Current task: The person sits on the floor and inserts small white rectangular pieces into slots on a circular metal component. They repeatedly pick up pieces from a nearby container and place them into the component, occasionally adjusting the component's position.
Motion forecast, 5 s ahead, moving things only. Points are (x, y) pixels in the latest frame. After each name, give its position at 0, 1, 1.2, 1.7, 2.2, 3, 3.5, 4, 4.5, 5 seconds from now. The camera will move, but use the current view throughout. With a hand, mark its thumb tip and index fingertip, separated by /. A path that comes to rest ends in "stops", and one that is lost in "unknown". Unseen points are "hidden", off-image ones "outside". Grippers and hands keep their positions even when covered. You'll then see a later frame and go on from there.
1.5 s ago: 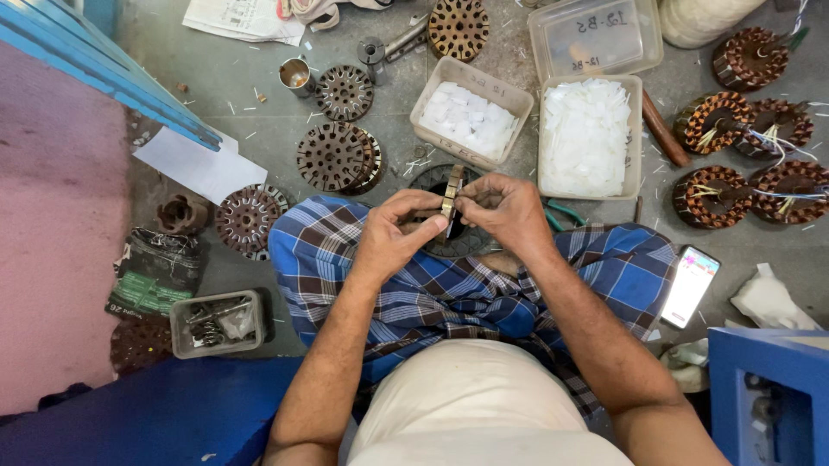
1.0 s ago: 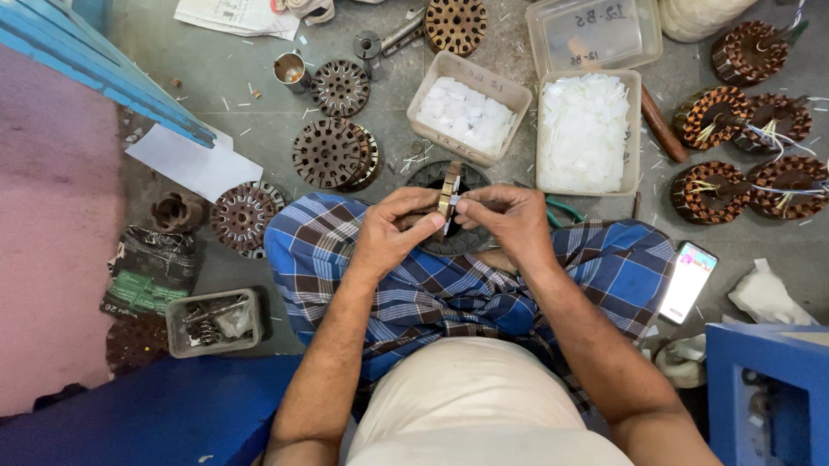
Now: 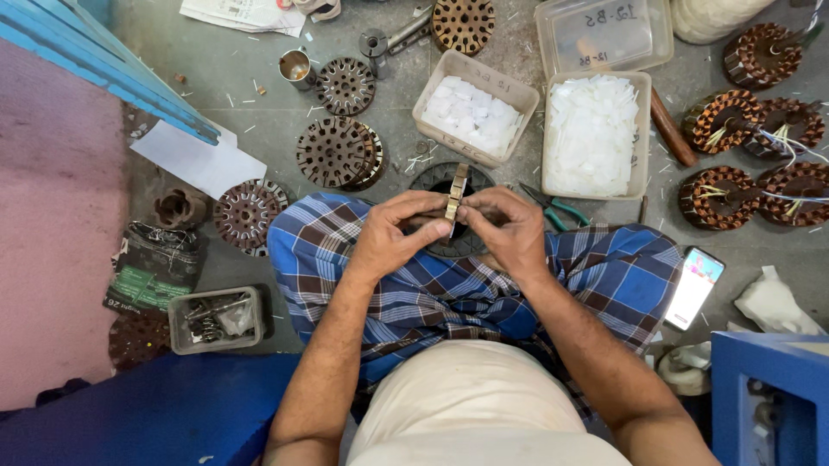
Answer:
slotted steel stator core with white inserts: (456, 198) (458, 175) (456, 163) stops
black plastic spool stand: (455, 210) (458, 188) (456, 178) stops
small white insulation piece: hidden hidden hidden hidden (590, 144) (478, 236) (469, 199) (464, 174) (464, 172) hidden
left hand: (447, 230)/(446, 201) (459, 213)/(449, 175) (456, 195)/(445, 158) (463, 201)/(452, 172) (456, 206)/(442, 177) (478, 241)/(476, 234) (453, 208)/(453, 199) (451, 197)/(447, 169) stops
right hand: (465, 212)/(464, 204) (484, 190)/(502, 162) (486, 176)/(505, 147) (570, 162)/(579, 148) (586, 145)/(594, 136) (489, 239)/(490, 232) (475, 210)/(477, 195) (468, 178)/(467, 166) (469, 177)/(469, 163) (469, 177)/(468, 171)

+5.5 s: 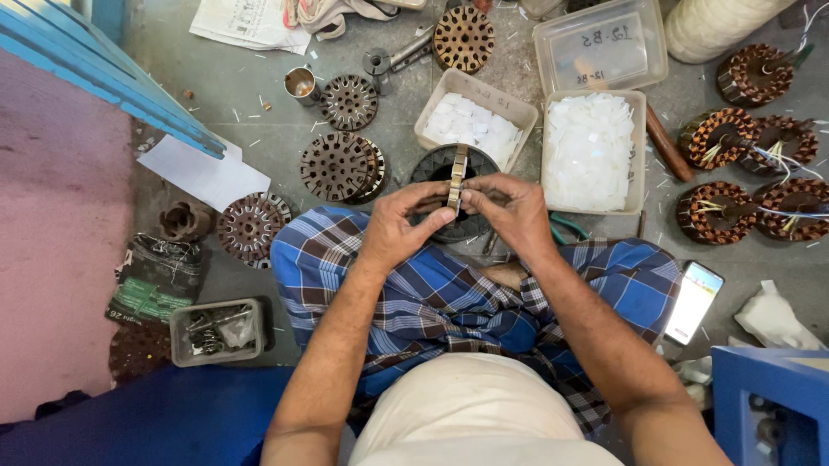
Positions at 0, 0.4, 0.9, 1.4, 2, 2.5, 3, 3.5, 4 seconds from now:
slotted steel stator core with white inserts: (457, 181) (458, 183) (459, 185) (457, 180) (457, 188) (407, 183) (239, 198) (251, 210) (261, 221)
rusty brown slotted stator core: (464, 38) (464, 38) (464, 38) (464, 38) (464, 38) (464, 38) (464, 38) (457, 30) (462, 61)
left hand: (451, 217)/(450, 188) (453, 218)/(447, 189) (452, 217)/(446, 186) (456, 213)/(445, 179) (465, 220)/(445, 185) (435, 235)/(386, 138) (278, 212)/(203, 180) (293, 224)/(233, 183) (323, 169)/(297, 141)
right hand: (467, 195)/(467, 186) (470, 197)/(470, 188) (470, 205)/(470, 188) (467, 205)/(467, 188) (447, 233)/(472, 145) (449, 272)/(485, 158) (514, 149)/(545, 93) (436, 66)/outside (439, 106)/(481, 22)

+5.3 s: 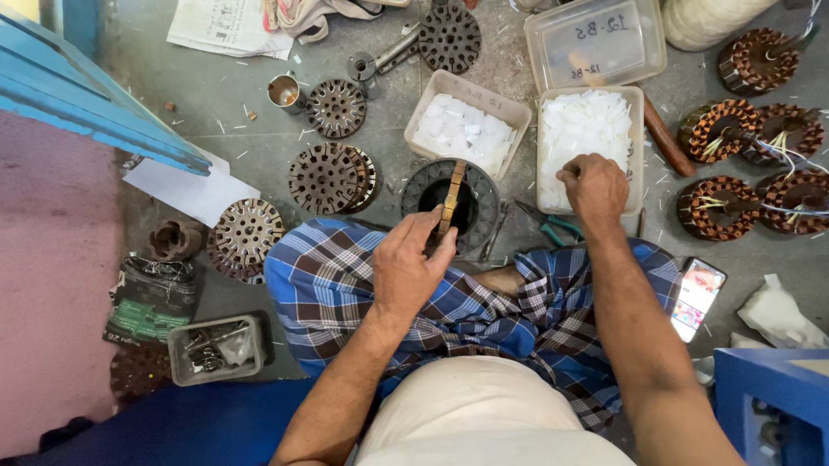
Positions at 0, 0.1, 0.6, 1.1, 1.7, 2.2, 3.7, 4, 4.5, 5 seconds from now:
small white insulation piece: hidden hidden hidden hidden (491, 263) (476, 269) (464, 209) (460, 208) (453, 207) (445, 205)
left hand: (451, 233)/(439, 210) (457, 235)/(440, 211) (458, 238)/(441, 219) (461, 245)/(449, 228) (485, 273)/(483, 263) (471, 266)/(467, 263) (453, 240)/(451, 206) (451, 241)/(450, 205) (453, 242)/(440, 209) (443, 245)/(434, 209)
right hand: (557, 173)/(566, 172) (566, 169)/(576, 168) (562, 182)/(567, 174) (569, 190)/(569, 181) (497, 267)/(499, 256) (482, 286)/(482, 263) (471, 213)/(469, 206) (471, 213)/(470, 204) (467, 227)/(467, 213) (466, 231)/(470, 208)

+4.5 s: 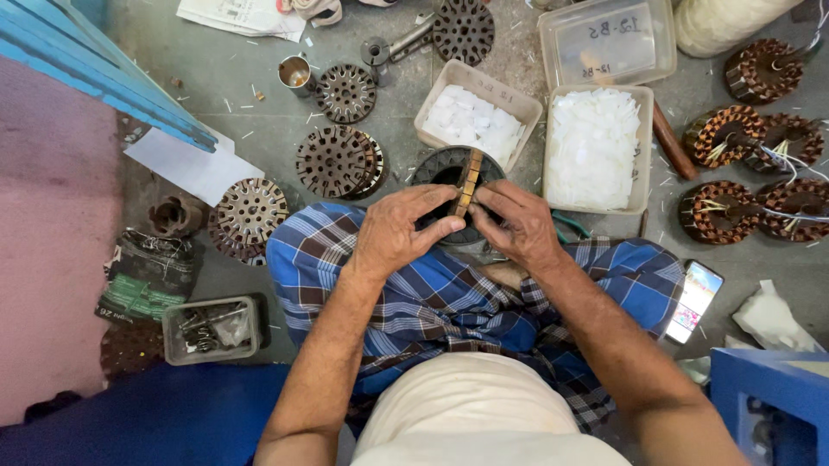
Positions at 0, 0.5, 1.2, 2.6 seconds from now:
left hand: (460, 226)/(448, 193) (451, 229)/(442, 193) (453, 221)/(440, 208) (457, 230)/(432, 210)
right hand: (474, 213)/(475, 198) (473, 217)/(478, 195) (564, 168)/(578, 162) (528, 212)/(529, 202)

